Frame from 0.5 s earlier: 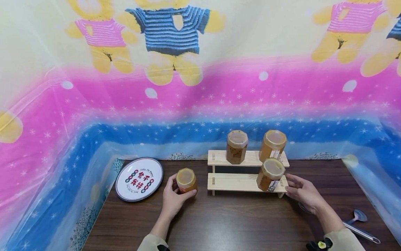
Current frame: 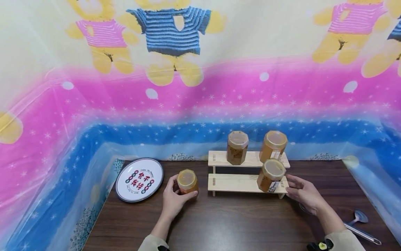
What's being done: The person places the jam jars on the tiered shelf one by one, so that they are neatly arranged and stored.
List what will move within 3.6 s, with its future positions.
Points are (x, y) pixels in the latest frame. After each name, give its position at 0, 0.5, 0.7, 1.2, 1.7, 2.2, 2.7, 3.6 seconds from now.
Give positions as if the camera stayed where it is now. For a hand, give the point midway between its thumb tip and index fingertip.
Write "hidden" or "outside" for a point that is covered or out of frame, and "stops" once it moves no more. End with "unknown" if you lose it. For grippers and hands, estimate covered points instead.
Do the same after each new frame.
jam jar with red label: (187, 182) (190, 178) (194, 175) (209, 170) (226, 172) (236, 172) stops
left hand: (187, 180) (189, 176) (193, 173) (207, 168) (223, 169) (233, 169) stops

